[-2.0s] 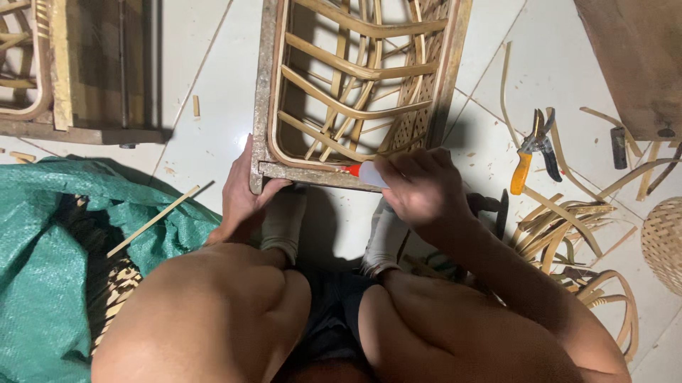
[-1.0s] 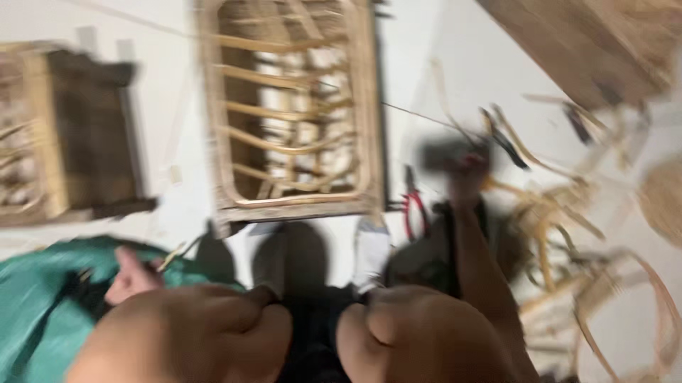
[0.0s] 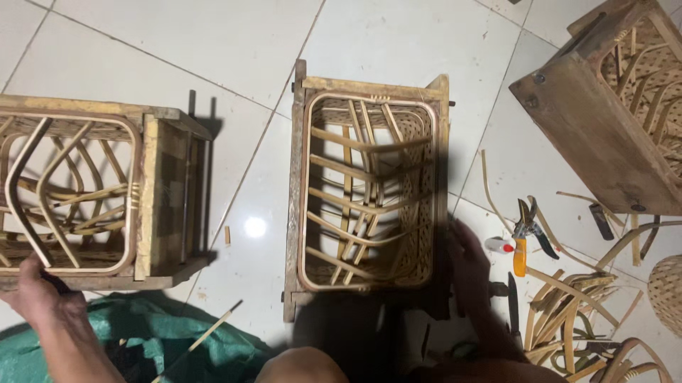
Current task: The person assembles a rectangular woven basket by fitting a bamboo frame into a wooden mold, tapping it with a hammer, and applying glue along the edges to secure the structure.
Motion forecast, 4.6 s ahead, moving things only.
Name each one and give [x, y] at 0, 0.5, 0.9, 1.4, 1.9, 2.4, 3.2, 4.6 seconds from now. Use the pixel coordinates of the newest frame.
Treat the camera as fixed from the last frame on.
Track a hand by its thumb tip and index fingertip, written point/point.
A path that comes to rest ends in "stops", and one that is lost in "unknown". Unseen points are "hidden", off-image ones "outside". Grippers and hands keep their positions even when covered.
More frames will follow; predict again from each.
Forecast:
grey wooden mold with densely braced basket: [369, 191] [373, 192] [370, 186] [380, 190] [364, 189] [331, 178] [299, 186] [264, 197]
yellowish wooden mold with braced basket: [80, 191] [142, 72] [134, 102] [157, 122] stops
left hand: [42, 256]/[21, 254] [116, 121]/[72, 148] [129, 136]/[121, 131] [206, 290]/[176, 278] [228, 276]/[221, 269] [258, 262]/[239, 255] [208, 263]/[235, 259] [160, 292]/[157, 284]
right hand: [452, 239]/[457, 222] [439, 246]/[440, 233] [429, 245]/[428, 239] [435, 248]/[435, 242] [423, 247]/[419, 232] [373, 267]/[379, 236] [410, 181]/[413, 184] [368, 283]/[358, 247]

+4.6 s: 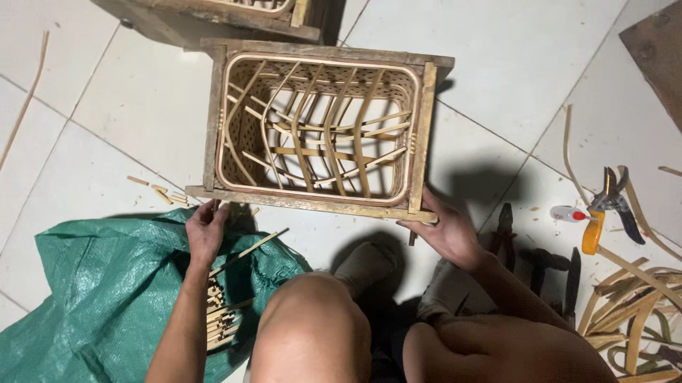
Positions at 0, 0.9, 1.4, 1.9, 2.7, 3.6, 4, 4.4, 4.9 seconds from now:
grey wooden mold with densely braced basket: [322, 130] [270, 148] [227, 151] stops
reddish-brown wooden mold with woven basket: [659, 59] [659, 59] [659, 59] [659, 59] outside [668, 101] [547, 121] [519, 118] [433, 111]
pruning shears with orange and black handles: [607, 205] [607, 205] [623, 207] [641, 208] hidden outside stops
right hand: [412, 218]/[407, 182] [318, 250]/[323, 202] [648, 146]/outside [593, 212]/[653, 193] outside [522, 134]/[536, 134] [450, 207]/[468, 195] [487, 273]/[511, 263] [493, 372]/[508, 371]

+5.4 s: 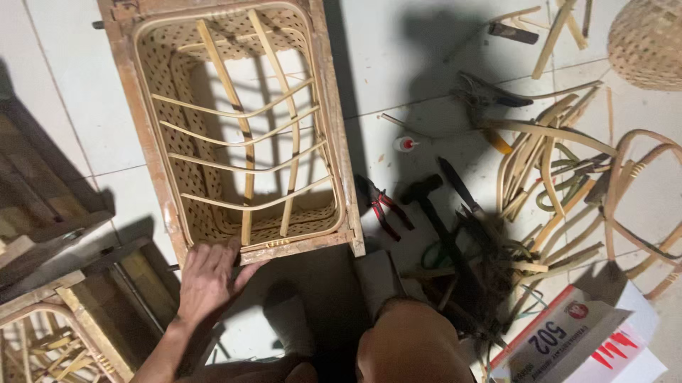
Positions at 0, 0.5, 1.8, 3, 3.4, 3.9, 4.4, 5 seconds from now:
reddish-brown wooden mold with woven basket: [237, 128] [244, 121] [240, 139] [243, 112] [241, 111] [235, 115] [223, 134] [234, 141]
dark ball-peen hammer: [434, 216] [434, 216] [354, 158] outside outside outside [88, 49] [170, 273]
left hand: [256, 267]/[233, 240] [252, 248]/[231, 237] [206, 216]/[197, 198] [195, 160]/[188, 151] [191, 158]/[185, 149] [186, 155]/[183, 148] [179, 166]/[174, 151] [192, 273]/[180, 252]
right hand: [440, 304]/[449, 293] [438, 275]/[446, 267] [375, 167]/[374, 143] outside outside [241, 4]/[241, 11] [149, 68]/[146, 59] [245, 254]/[233, 226]

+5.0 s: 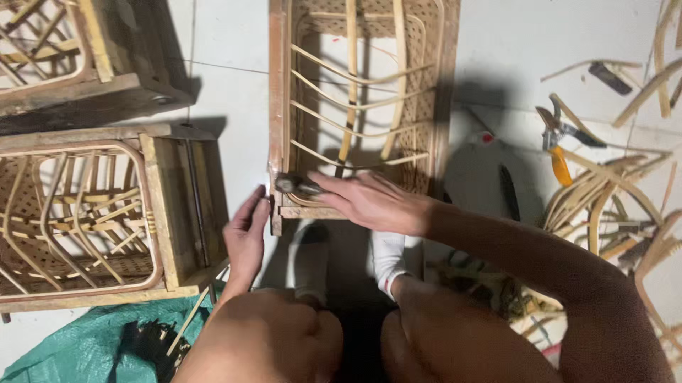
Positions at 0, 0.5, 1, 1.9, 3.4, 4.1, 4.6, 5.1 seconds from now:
reddish-brown wooden mold with woven basket: [360, 96] [358, 107] [358, 107] [348, 107] [347, 90] [345, 95] [353, 95] [355, 98]
dark ball-peen hammer: [298, 186] [386, 218] [450, 192] [439, 187] [448, 2] [511, 17] [457, 3] [458, 30]
left hand: [267, 207]/[259, 186] [326, 219]/[327, 187] [285, 209]/[341, 200] [292, 184]/[281, 166] [286, 178]/[274, 162] [276, 178]/[271, 165] [283, 176]/[273, 164] [283, 175]/[275, 161]
right hand: [331, 200]/[321, 174] [415, 241]/[409, 214] [467, 223]/[466, 199] [458, 217]/[458, 199] [467, 15]/[454, 10] [530, 50]/[517, 32] [473, 14]/[462, 9] [474, 43]/[467, 29]

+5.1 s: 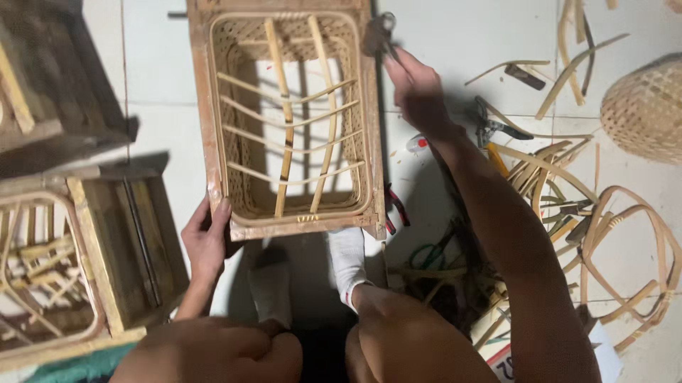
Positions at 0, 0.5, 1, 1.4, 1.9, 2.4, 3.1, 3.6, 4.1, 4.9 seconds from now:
small glue bottle with red nozzle: [418, 144] [418, 144] [418, 144] [418, 144] [418, 144] [418, 144] [421, 141] [368, 52] [278, 19] [252, 9]
dark ball-peen hammer: [382, 40] [390, 140] [392, 204] [381, 214] [432, 214] [435, 210] [427, 234] stops
left hand: [224, 205]/[216, 191] [229, 210]/[216, 192] [227, 213]/[214, 195] [223, 208]/[215, 194] [223, 209]/[214, 192] [228, 211]/[223, 196] [213, 206]/[212, 196] [205, 97]/[201, 86] stops
right hand: [389, 56]/[382, 43] [399, 168]/[393, 153] [402, 238]/[399, 220] [400, 245]/[399, 225] [431, 238]/[444, 222] [430, 225]/[431, 213] [401, 137]/[413, 130] [362, 69]/[368, 49] [281, 27]/[282, 7] [274, 17]/outside

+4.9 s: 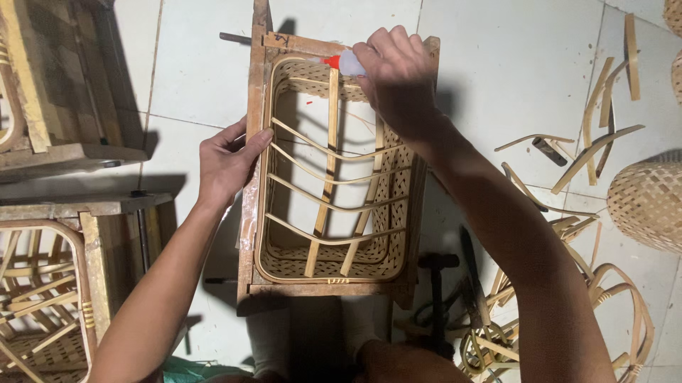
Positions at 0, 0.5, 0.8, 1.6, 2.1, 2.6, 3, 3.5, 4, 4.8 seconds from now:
small glue bottle with red nozzle: [347, 63] [361, 59] [365, 61] [399, 68] [429, 63] [437, 69] [474, 80] [484, 147] [472, 163] [456, 142]
left hand: [269, 135]/[257, 117] [268, 136]/[256, 120] [267, 136]/[257, 120] [268, 138]/[257, 122] [264, 138]/[252, 124] [264, 136]/[254, 123] [260, 139]/[249, 128] [284, 223]/[244, 183] [286, 220]/[256, 178] [282, 223]/[253, 180]
right hand: [362, 70]/[361, 50] [373, 65]/[370, 48] [379, 61]/[372, 49] [397, 78]/[401, 63] [423, 72]/[429, 59] [428, 74]/[428, 59] [456, 92]/[459, 75] [441, 154]/[449, 140] [429, 155]/[426, 163] [424, 130]/[427, 149]

